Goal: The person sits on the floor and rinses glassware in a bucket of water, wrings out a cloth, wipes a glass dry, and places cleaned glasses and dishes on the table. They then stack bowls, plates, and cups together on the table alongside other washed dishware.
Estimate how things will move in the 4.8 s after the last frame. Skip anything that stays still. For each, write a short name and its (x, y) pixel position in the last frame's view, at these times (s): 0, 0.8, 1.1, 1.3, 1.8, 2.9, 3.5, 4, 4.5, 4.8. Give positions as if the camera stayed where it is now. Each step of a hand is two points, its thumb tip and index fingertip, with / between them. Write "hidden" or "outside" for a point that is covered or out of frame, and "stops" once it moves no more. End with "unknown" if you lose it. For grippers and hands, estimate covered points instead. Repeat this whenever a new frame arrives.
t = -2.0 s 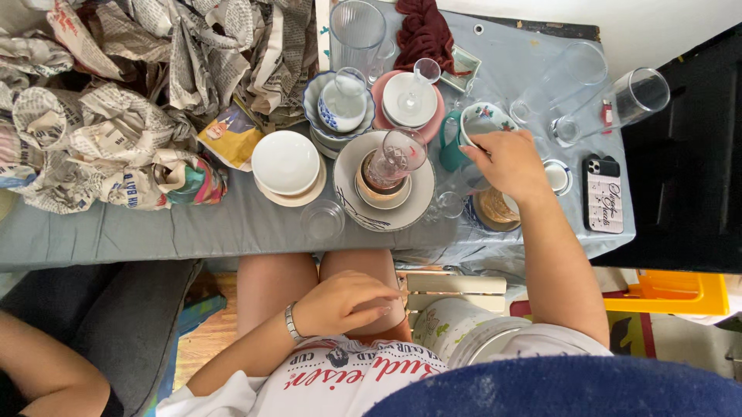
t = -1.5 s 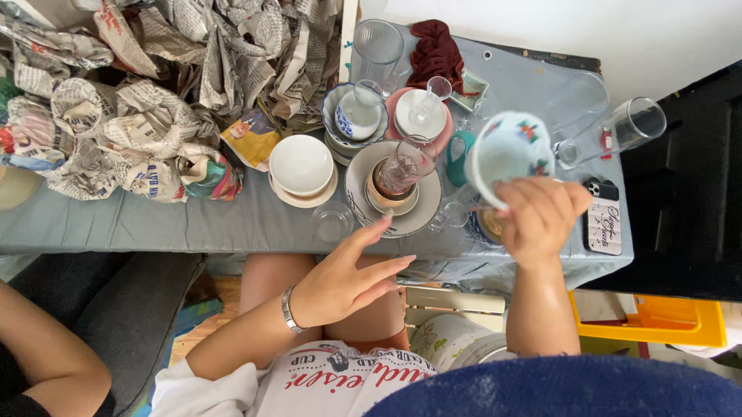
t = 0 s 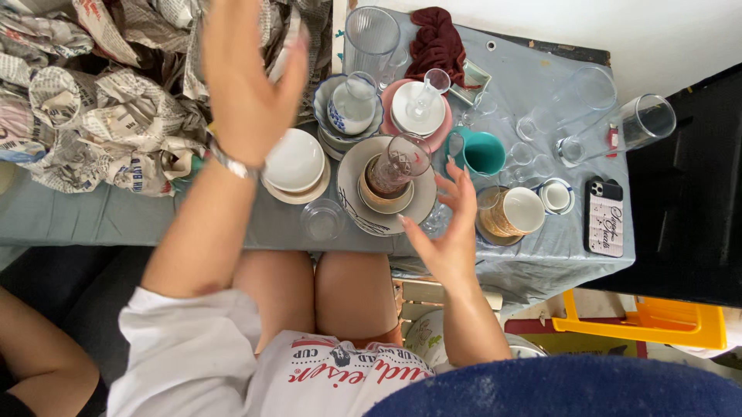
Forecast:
tall pink-patterned glass: (399, 164) (395, 152) (391, 153) (387, 155) (493, 212) (491, 246) (479, 250) (513, 271) (462, 245) (491, 270)
left hand: (319, 80)/(296, 32) (382, 207)/(375, 121) (371, 215)/(361, 154) (375, 217)/(363, 150) (398, 212)/(391, 150) unknown
right hand: (402, 220)/(463, 170) (381, 191)/(428, 138) (376, 188)/(421, 134) (369, 181)/(396, 145) (461, 228)/(527, 200) (454, 261)/(510, 226) (442, 268)/(497, 234) (483, 281)/(529, 261) (442, 256)/(478, 243) (474, 273)/(515, 271)

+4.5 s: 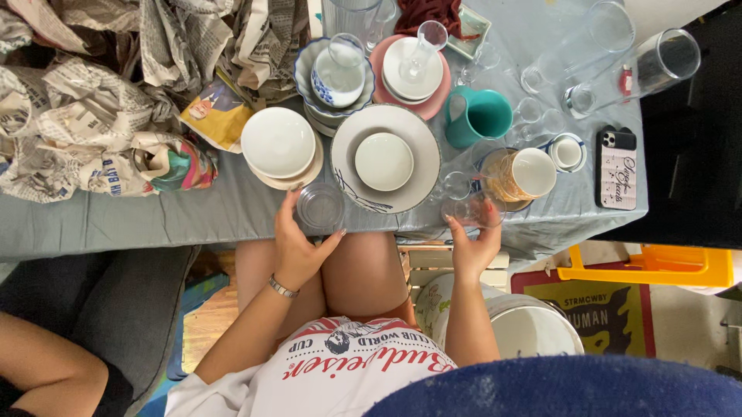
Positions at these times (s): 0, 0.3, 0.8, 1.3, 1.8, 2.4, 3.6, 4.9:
tall pink-patterned glass: (472, 210) (504, 234) (598, 185) (593, 163) stops
small plain white dish: (278, 141) (278, 141) (278, 141) (278, 141) (277, 126) (283, 107) (54, 54) (206, 157)
small orange-patterned bowl: hidden hidden hidden hidden hidden (300, 131) (176, 104) hidden
cream saucer: (292, 178) (292, 178) (292, 178) (292, 178) (267, 173) (266, 151) (52, 144) (196, 175)
blue floral plate: hidden hidden hidden hidden hidden (291, 158) (116, 90) (207, 154)
left hand: (337, 232)/(292, 193) (339, 227)/(292, 194) (332, 228)/(287, 192) (264, 165)/(245, 153) (282, 131)/(270, 132) (272, 126)/(278, 115) (144, 97)/(127, 62) (228, 164)/(206, 137)
right hand: (448, 220)/(485, 203) (482, 235)/(525, 229) (573, 183)/(612, 185) (581, 216)/(609, 216) (298, 156)/(290, 104) (310, 170)/(291, 91) (203, 130)/(83, 43) (276, 192)/(209, 151)

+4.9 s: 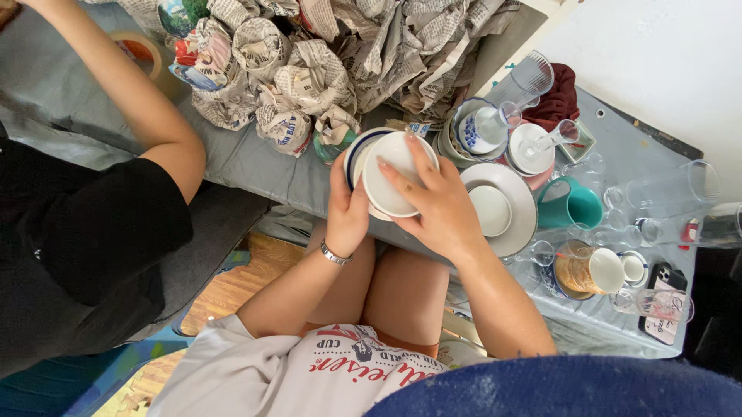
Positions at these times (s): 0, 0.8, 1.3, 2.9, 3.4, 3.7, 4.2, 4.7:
small plain white dish: (400, 174) (413, 150) (405, 160) hidden hidden hidden hidden hidden
small orange-patterned bowl: hidden (402, 173) (399, 182) (405, 171) (405, 171) (406, 170) (418, 168) (414, 178)
cream saucer: (365, 180) (395, 181) (392, 186) (446, 163) stops
blue floral plate: (356, 163) (379, 160) (372, 161) (388, 162) stops
left hand: (362, 177)/(354, 150) (390, 159)/(374, 139) (388, 195)/(374, 161) unknown
right hand: (395, 216)/(379, 166) (401, 181)/(400, 138) (422, 187)/(390, 162) (389, 213)/(391, 169) (385, 210)/(390, 173) (390, 191)/(391, 188) (424, 190)/(416, 185) (417, 211)/(422, 186)

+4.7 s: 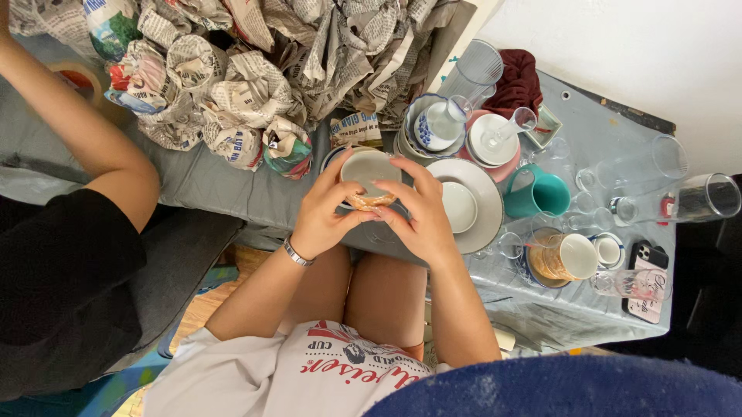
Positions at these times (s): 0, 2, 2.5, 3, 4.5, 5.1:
blue floral plate: (332, 162) (332, 162) (332, 162) (332, 162) (332, 162) (351, 180)
left hand: (373, 212)/(359, 188) (327, 19)/(338, 9) (355, 183)/(327, 193) (334, 168)/(323, 184) outside (359, 198)/(331, 191)
right hand: (377, 213)/(379, 187) (380, 216)/(378, 198) (372, 253)/(374, 205) (383, 207)/(399, 168) (402, 196)/(399, 185) (399, 199)/(397, 187)

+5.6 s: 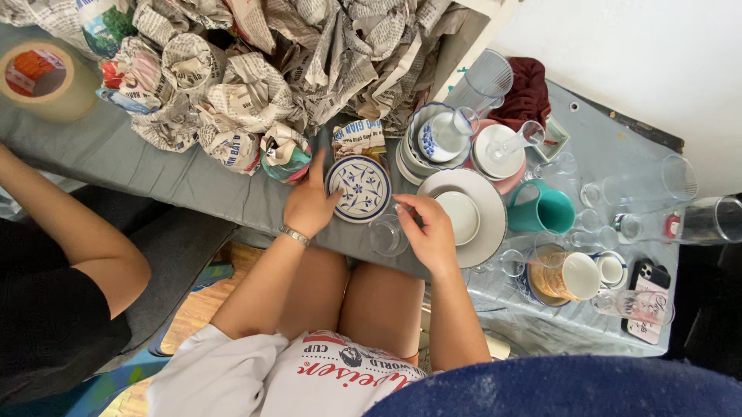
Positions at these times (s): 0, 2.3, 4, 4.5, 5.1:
small white bowl with blue-patterned outside: (456, 218) (456, 218) (456, 218) (440, 227) (436, 223)
right hand: (399, 210)/(398, 198) (392, 217)/(391, 201) (395, 243)/(396, 218) (417, 245)/(456, 203) (422, 246)/(447, 208)

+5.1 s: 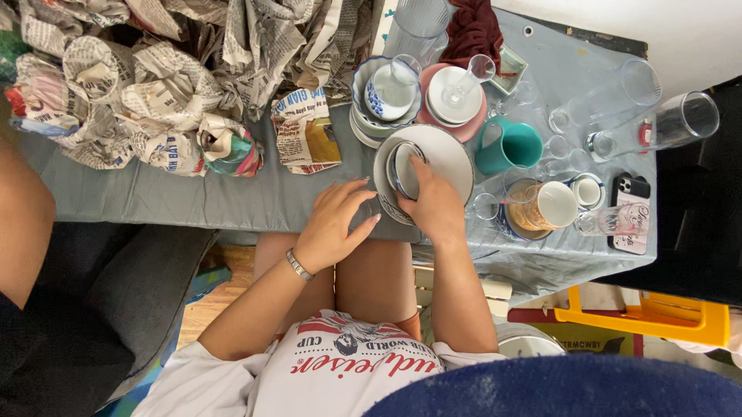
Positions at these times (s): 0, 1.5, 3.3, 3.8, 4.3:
small white bowl with blue-patterned outside: (406, 170) (422, 164) hidden hidden hidden
left hand: (374, 220)/(371, 193) (372, 209)/(367, 173) unknown
right hand: (398, 197)/(414, 153) (425, 164)/(447, 127) (403, 169)/(397, 156) (399, 177)/(395, 163) (401, 176)/(398, 160)

